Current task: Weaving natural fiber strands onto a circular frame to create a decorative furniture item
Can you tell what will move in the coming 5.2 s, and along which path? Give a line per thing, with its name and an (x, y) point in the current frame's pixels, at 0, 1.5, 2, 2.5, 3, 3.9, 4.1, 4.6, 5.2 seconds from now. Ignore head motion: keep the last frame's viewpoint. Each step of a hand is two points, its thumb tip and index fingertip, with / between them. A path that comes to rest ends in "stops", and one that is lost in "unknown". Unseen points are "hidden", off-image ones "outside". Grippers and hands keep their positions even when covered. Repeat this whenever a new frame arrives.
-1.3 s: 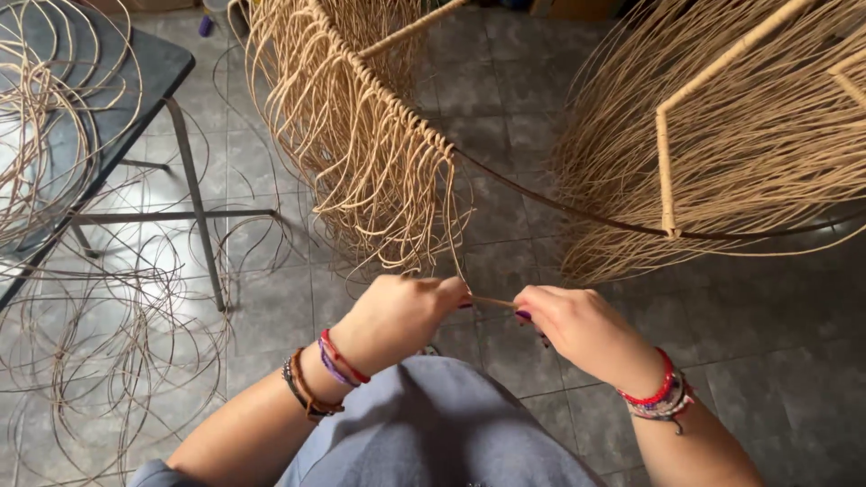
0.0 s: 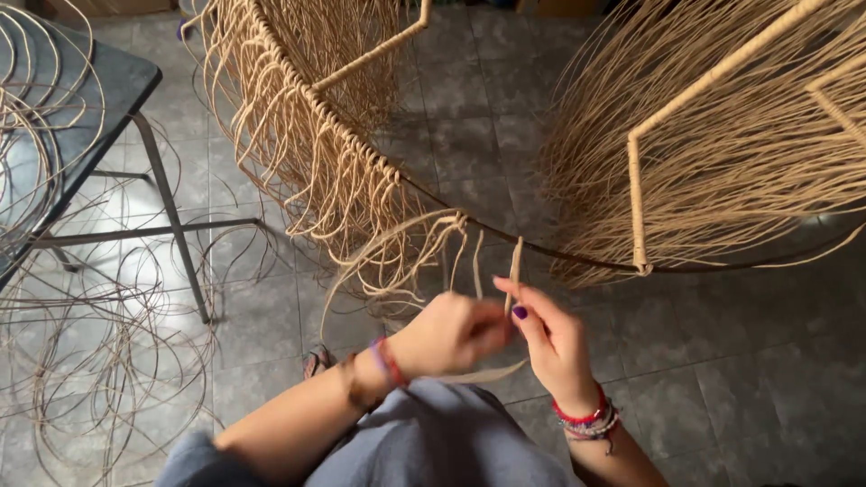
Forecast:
tan fiber strand: (514, 277) (493, 284) (495, 276) (491, 263) (484, 273) (486, 273) (477, 273) (438, 278) (339, 107)
left hand: (503, 334)/(493, 342) (473, 313)/(493, 304) (498, 315)/(491, 349) (502, 300)/(496, 327) (486, 329)/(463, 346) (472, 330)/(470, 343) (469, 333)/(459, 350) (382, 320)/(367, 312) (338, 129)/(330, 174)
right hand: (521, 307)/(501, 283) (505, 275)/(499, 269) (506, 273)/(501, 263) (502, 271)/(495, 261) (495, 265)/(489, 254) (494, 258)/(486, 247) (485, 258)/(478, 246) (467, 243)/(455, 237) (379, 229)/(386, 218)

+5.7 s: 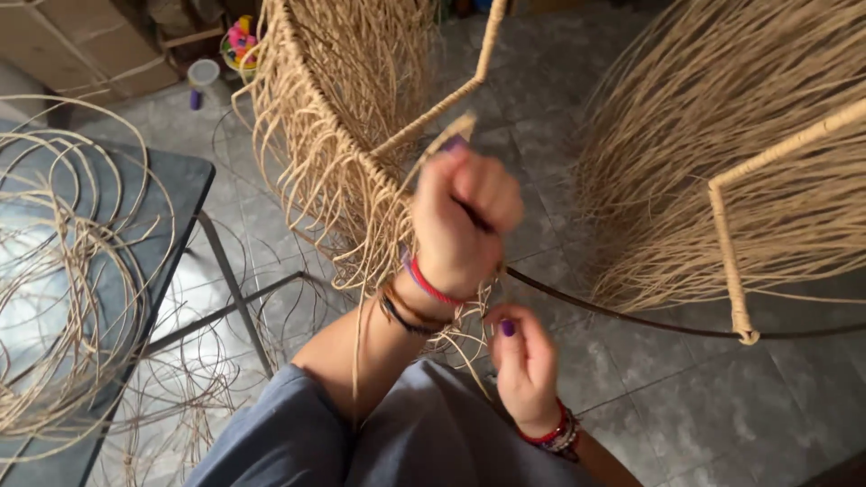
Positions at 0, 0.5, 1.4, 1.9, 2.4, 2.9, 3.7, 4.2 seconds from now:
tan fiber strand: (457, 133) (462, 160) (448, 293) (442, 268) (461, 292) hidden hidden hidden
circular metal frame with fiber fringe: (403, 200) (403, 200) (451, 260) (469, 230) (491, 200) (139, 128) stops
left hand: (461, 147)/(456, 203) (461, 211)/(470, 252) (425, 318)/(434, 355) (433, 297)/(449, 294) (418, 348)/(414, 298) (198, 412)/(198, 383) outside outside
right hand: (508, 324)/(487, 325) (497, 329)/(480, 333) (489, 285)/(483, 266) (476, 244)/(507, 266) (481, 265)/(483, 216) (252, 432)/(217, 392) outside outside

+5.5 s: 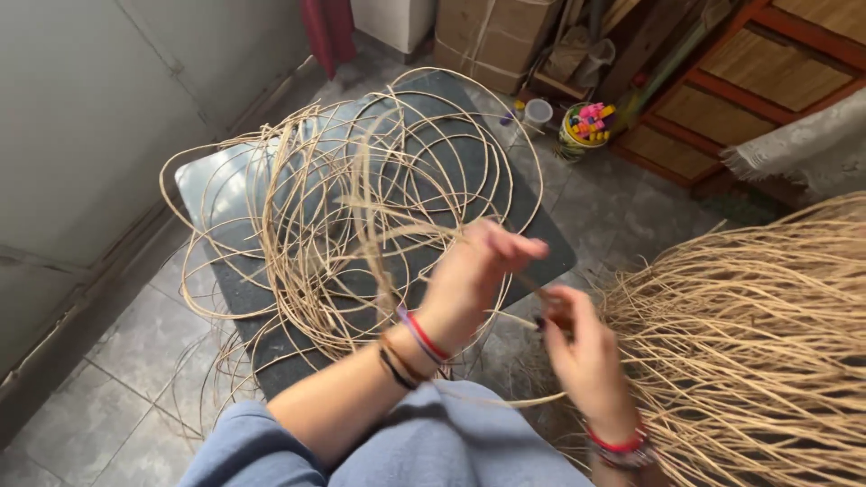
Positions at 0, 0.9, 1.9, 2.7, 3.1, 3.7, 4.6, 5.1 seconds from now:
tan fiber strand: (521, 280) (516, 313) (492, 389) (477, 388) (452, 329) (472, 361) (501, 322) (444, 254)
left hand: (496, 239)/(513, 255) (494, 281)/(504, 302) (452, 350)/(458, 362) (440, 346)/(459, 366) (469, 377)/(490, 388) (454, 314)/(469, 321) (419, 256)/(430, 254) (417, 220)/(422, 225)
right hand: (548, 322)/(550, 293) (554, 366)/(543, 359) (549, 485)/(541, 465) (572, 459)/(548, 458) (574, 476)/(554, 464) (509, 413)/(490, 404) (500, 382)/(481, 369) (480, 298)/(467, 296)

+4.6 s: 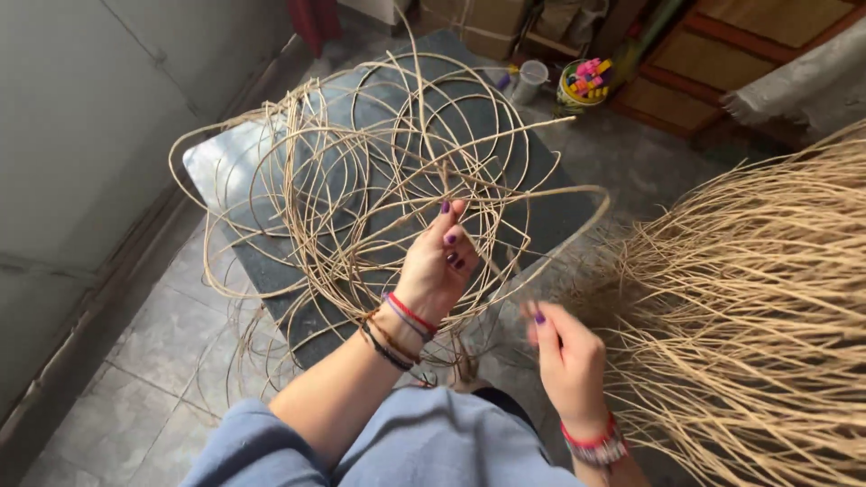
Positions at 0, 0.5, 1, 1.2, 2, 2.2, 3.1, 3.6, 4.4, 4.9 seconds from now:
tan fiber strand: (541, 264) (476, 204) (521, 192) (524, 214) (638, 477) outside outside outside outside outside
left hand: (450, 209)/(461, 206) (445, 173)/(450, 178) (487, 179)/(509, 178) (517, 196)/(536, 200) (571, 255)/(569, 214) outside outside outside outside outside
right hand: (547, 321)/(526, 312) (516, 244)/(503, 244) (541, 221)/(528, 234) (540, 238)/(521, 248) outside outside outside outside outside outside

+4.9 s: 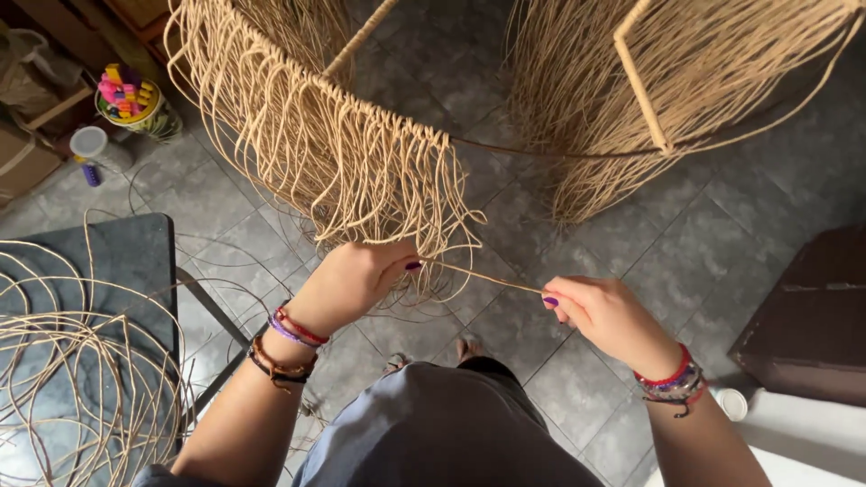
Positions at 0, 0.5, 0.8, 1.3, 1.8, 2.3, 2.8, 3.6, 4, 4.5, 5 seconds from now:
tan fiber strand: (480, 276) (538, 244) (545, 95) (558, 184) (583, 179) (553, 176) (555, 193) (552, 191) (559, 199) (550, 191) (524, 174)
left hand: (408, 264)/(419, 254) (467, 258)/(475, 227) (533, 241)/(537, 224) (554, 246)/(553, 257) (572, 163)/(568, 138) (565, 219)/(564, 208) (559, 219)/(559, 231) (532, 280)/(542, 298) (573, 196)/(567, 193) (557, 242)/(556, 260) (537, 231)/(523, 238)
right hand: (556, 298)/(556, 312) (598, 229)/(584, 227) (615, 126)/(602, 115) (582, 222)/(564, 207) (593, 189)/(596, 168) (577, 208)/(565, 218) (577, 189)/(564, 183) (559, 184)/(548, 179) (560, 179)/(550, 174) (563, 177)/(546, 173) (556, 176)/(544, 177)

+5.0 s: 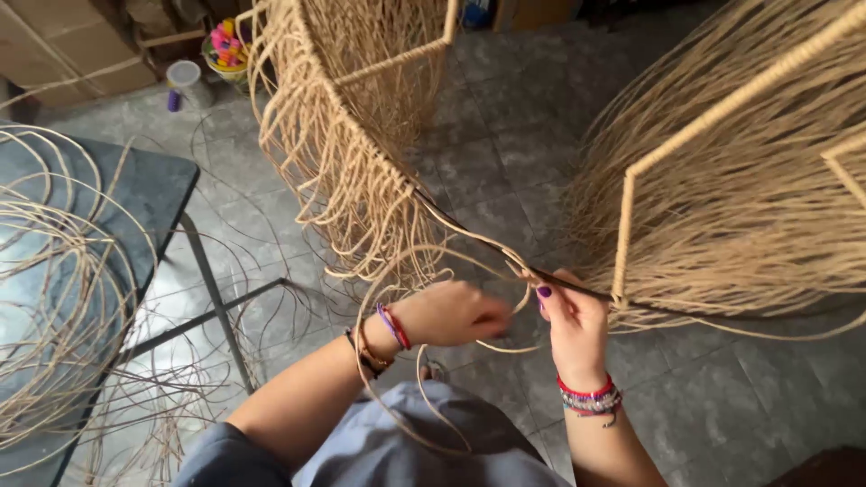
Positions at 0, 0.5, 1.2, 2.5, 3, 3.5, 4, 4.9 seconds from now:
tan fiber strand: (511, 268) (483, 264) (456, 217) (405, 235) (403, 212) (376, 210) (395, 205) hidden
circular metal frame with fiber fringe: (414, 191) (414, 191) (414, 191) (414, 191) (390, 192) (405, 189) (416, 176) (118, 203)
left hand: (503, 329)/(489, 329) (451, 303)/(437, 306) (451, 249)/(468, 269) (370, 256)/(395, 295) (384, 234)/(375, 269) (344, 211)/(343, 239) (379, 243)/(391, 193) outside
right hand: (541, 283)/(528, 279) (513, 284)/(507, 273) (481, 302)/(472, 283) (451, 327)/(436, 314) (459, 256)/(459, 243) (475, 247)/(480, 242) (487, 233)/(478, 215) (45, 371)/(7, 356)

